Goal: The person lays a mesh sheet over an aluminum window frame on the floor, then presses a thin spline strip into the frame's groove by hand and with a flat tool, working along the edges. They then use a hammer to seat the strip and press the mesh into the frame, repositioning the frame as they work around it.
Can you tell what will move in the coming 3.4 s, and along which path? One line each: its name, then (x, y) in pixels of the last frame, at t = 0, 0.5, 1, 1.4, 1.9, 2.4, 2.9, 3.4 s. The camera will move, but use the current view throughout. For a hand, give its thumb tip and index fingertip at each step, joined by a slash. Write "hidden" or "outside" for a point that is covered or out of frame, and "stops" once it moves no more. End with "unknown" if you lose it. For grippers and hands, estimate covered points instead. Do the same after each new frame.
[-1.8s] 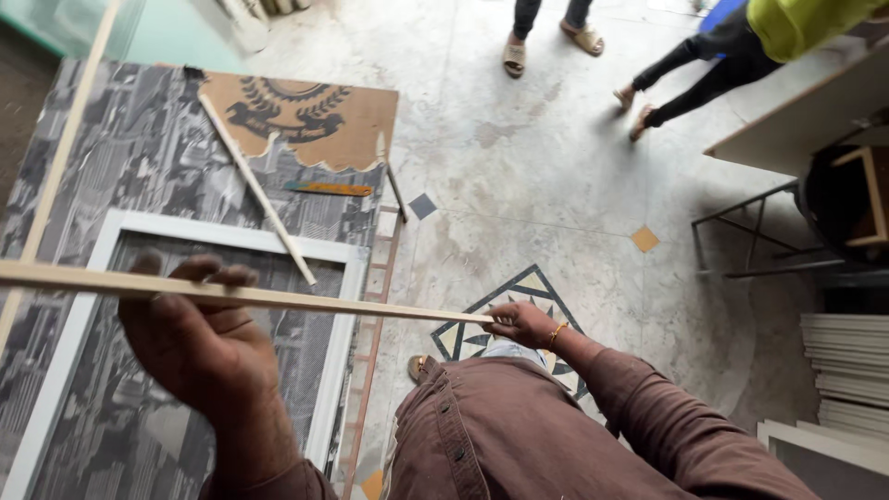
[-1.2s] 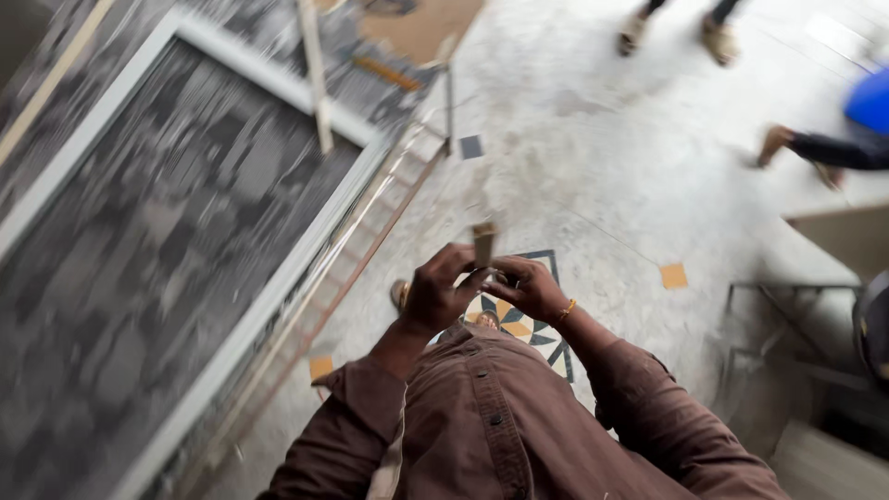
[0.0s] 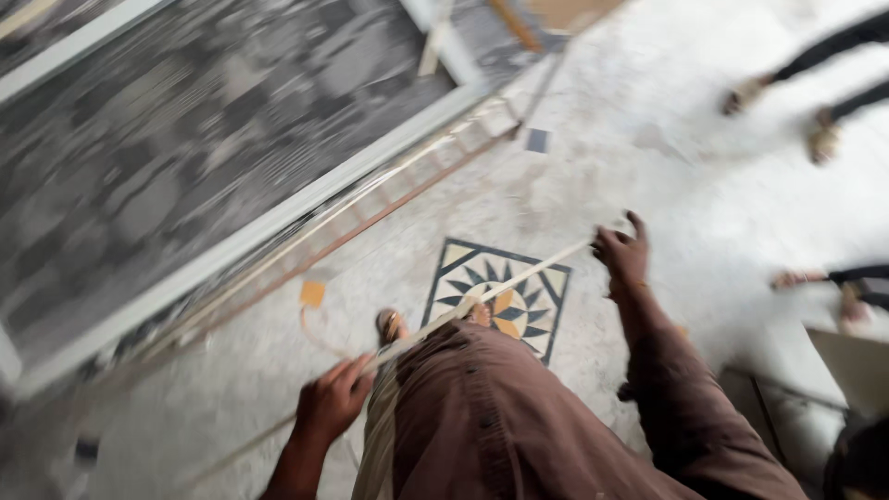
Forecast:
long cream spline strip: (535, 269) (679, 159) (654, 230) (542, 94) (398, 87) (223, 149) (234, 151) (239, 173)
long cream spline strip: (326, 392) (362, 296) (266, 122) (231, 94) (143, 103) (183, 101) stops
short cream strip: (436, 37) (436, 37) (436, 37) (436, 37) (436, 37) (436, 37) outside hidden
left hand: (371, 375)/(370, 352) (368, 291)/(370, 275) (307, 163)/(305, 143) (228, 81)/(228, 61) (206, 40)/(192, 0) (336, 164)/(341, 149) (289, 158)/(290, 147) (300, 158)/(300, 148)
right hand: (600, 225)/(626, 207) (651, 258)/(671, 241) (613, 292)/(632, 287) (529, 227)/(546, 216) (452, 176)/(461, 166) (385, 164)/(389, 150) (433, 55)/(458, 28) outside

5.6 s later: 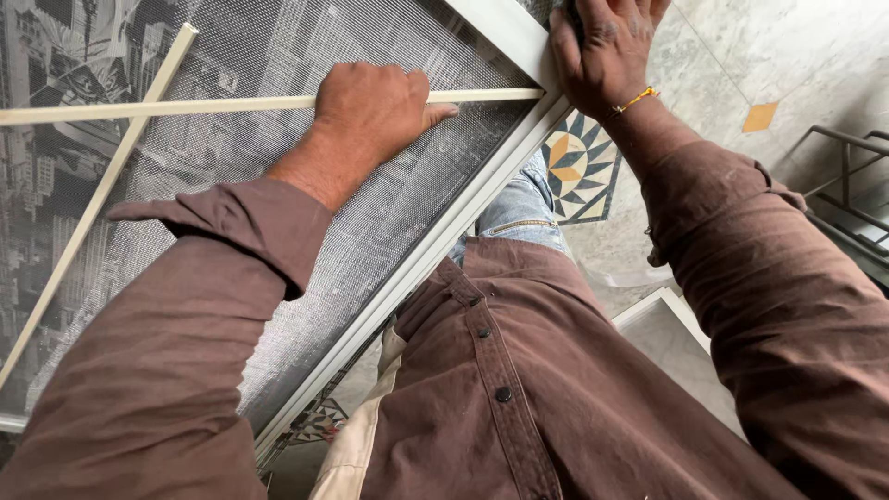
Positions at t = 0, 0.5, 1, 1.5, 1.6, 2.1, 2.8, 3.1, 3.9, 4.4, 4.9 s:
long cream spline strip: (250, 104) (265, 133) (261, 175) (275, 290) (278, 311) (288, 347) (298, 325) (308, 321) (313, 315) (322, 323) (323, 330)
left hand: (450, 112)/(399, 101) (459, 120)/(407, 123) (460, 137)/(418, 140) (467, 154)/(426, 145) (474, 161)/(424, 146) (446, 196)/(418, 196) (475, 180)/(449, 170) (481, 157)/(471, 161) (488, 150)/(476, 159) (457, 187)/(450, 182) (458, 187)/(447, 190)
right hand: (571, 25)/outside (536, 45)/outside (524, 46)/outside (506, 51)/outside (502, 50)/outside (514, 178)/(484, 151) (518, 150)/(479, 133) (518, 146)/(488, 123) (512, 156)/(481, 133) (491, 205)/(450, 177) (442, 194)/(421, 175)

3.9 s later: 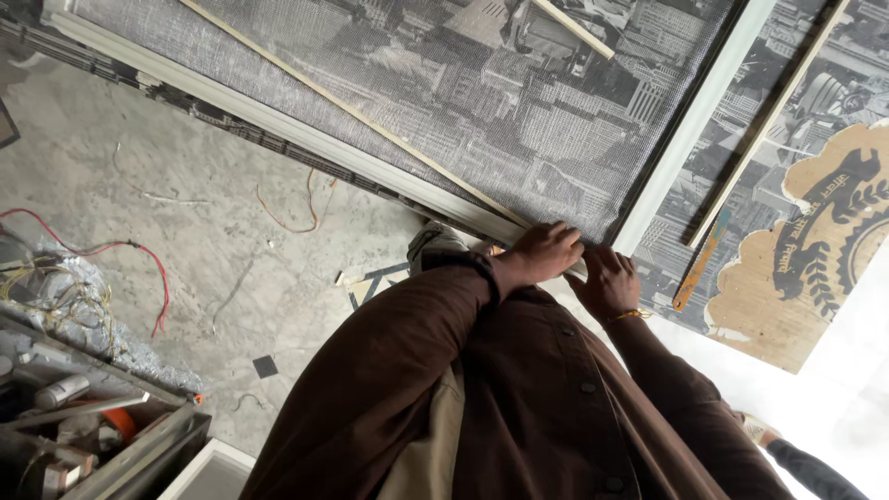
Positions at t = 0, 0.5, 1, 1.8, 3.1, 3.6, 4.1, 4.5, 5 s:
long cream spline strip: (382, 132) (389, 142) (389, 143) (364, 130) (316, 91) (324, 103) (330, 114) (368, 135) (368, 139)
left hand: (577, 256)/(571, 249) (540, 241)/(545, 235) (537, 243)/(534, 235) (361, 139)/(353, 110) (162, 40)/(142, 21) (165, 51)/(141, 26) (450, 217)/(459, 181) (484, 218)/(488, 209) (486, 219)/(486, 213)
right hand: (567, 274)/(582, 249) (539, 269)/(561, 234) (552, 230)/(563, 213) (468, 221)/(494, 199) (455, 159)/(481, 151) (452, 160)/(471, 145) (525, 210)/(528, 194) (501, 206)/(509, 198) (502, 205)/(511, 201)

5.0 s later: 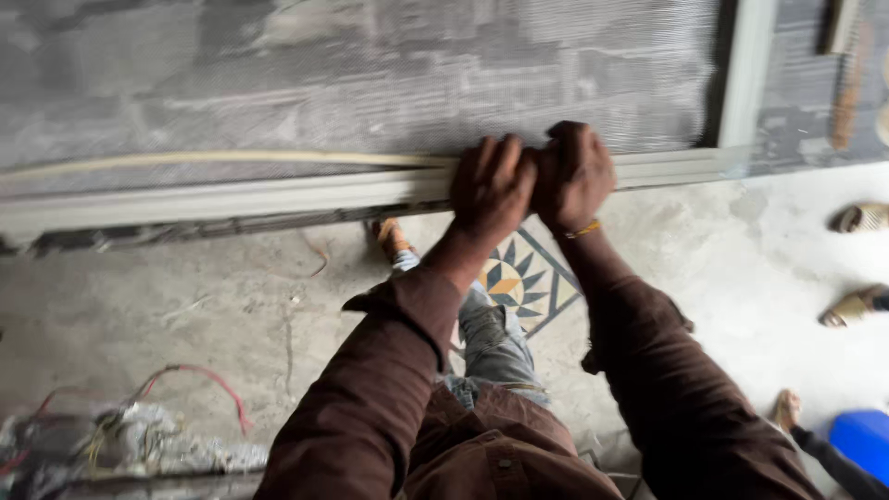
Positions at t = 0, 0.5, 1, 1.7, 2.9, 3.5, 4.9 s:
long cream spline strip: (320, 157) (256, 145) (252, 142) (169, 178) (2, 193) (17, 191) outside
left hand: (528, 173)/(525, 165) (464, 166)/(460, 142) (446, 164)/(441, 149) (344, 185)/(335, 186) (219, 217)/(172, 182) (173, 198)/(166, 194) (22, 211)/(18, 202)
right hand: (543, 143)/(553, 131) (472, 139)/(478, 121) (494, 135)/(491, 128) (357, 148)/(356, 139) (196, 168)/(181, 142) (176, 154)/(176, 144) (5, 183)/(3, 165)

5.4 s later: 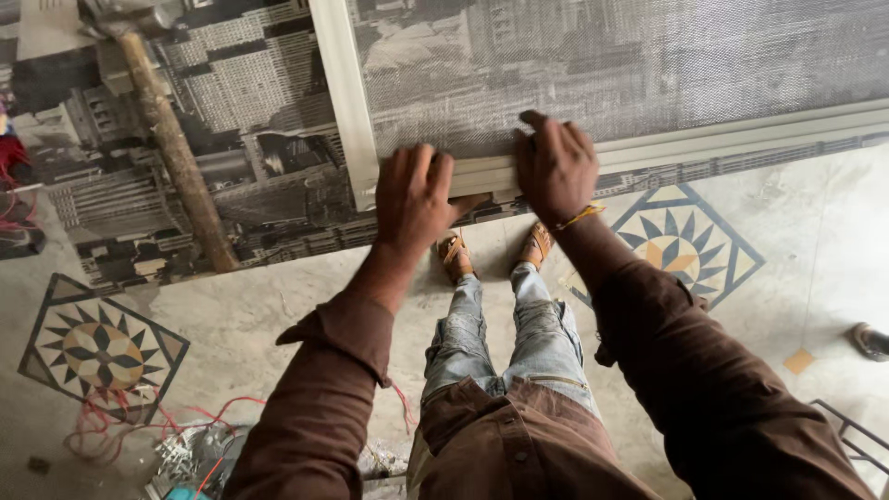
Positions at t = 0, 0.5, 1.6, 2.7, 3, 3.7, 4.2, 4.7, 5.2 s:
wooden-handled hammer: (172, 146) (172, 146) (172, 146) (340, 183) (562, 229) (531, 117) (496, 130) (484, 111) (506, 61)
left hand: (491, 194)/(448, 164) (453, 172)/(438, 165) (444, 191)/(402, 176) (385, 279)/(361, 259) (531, 322)/(516, 304) (576, 172)/(531, 117) (570, 176)/(522, 122) (573, 175)/(520, 110) (571, 175)/(513, 126)
right hand: (517, 129)/(522, 116) (451, 146)/(452, 130) (410, 165)/(412, 135) (501, 292)/(497, 250) (539, 229)/(532, 209) (547, 144)/(501, 94) (517, 140)/(470, 112) (512, 128)/(462, 104) (536, 94)/(485, 36)

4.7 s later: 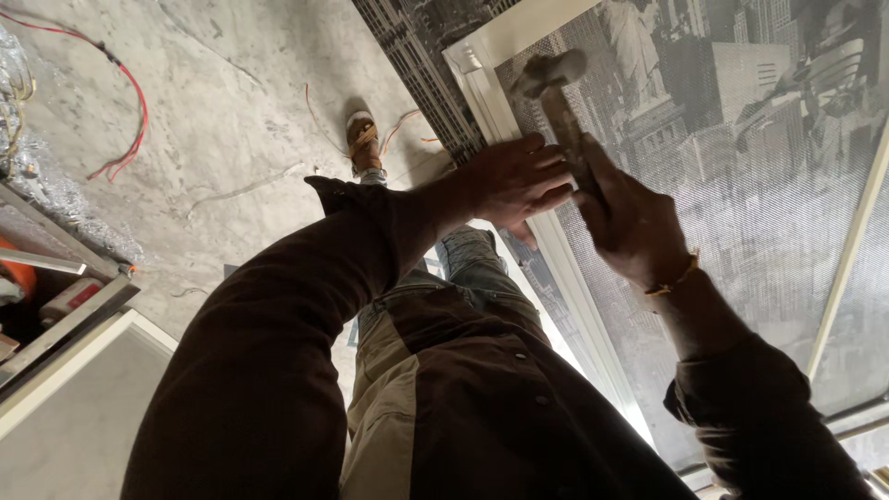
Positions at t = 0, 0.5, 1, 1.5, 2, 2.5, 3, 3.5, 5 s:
wooden-handled hammer: (581, 160) (652, 178) (623, 365) (614, 369) (628, 379) (603, 355) (599, 463) (645, 497) (670, 492)
left hand: (527, 246)/(570, 180) (527, 245)/(555, 179) (547, 292)/(572, 261) (551, 314)/(575, 285) (546, 313)/(571, 285) (547, 314)/(573, 284) (560, 340)/(588, 321) (602, 415)/(632, 405) (607, 427)/(624, 397)
right hand: (575, 194)/(592, 142) (632, 218)/(679, 158) (597, 362)/(617, 356) (593, 364)/(612, 357) (610, 366)/(623, 353) (585, 357)/(594, 357) (581, 452)/(579, 453) (621, 486)/(637, 482) (650, 479)/(656, 480)

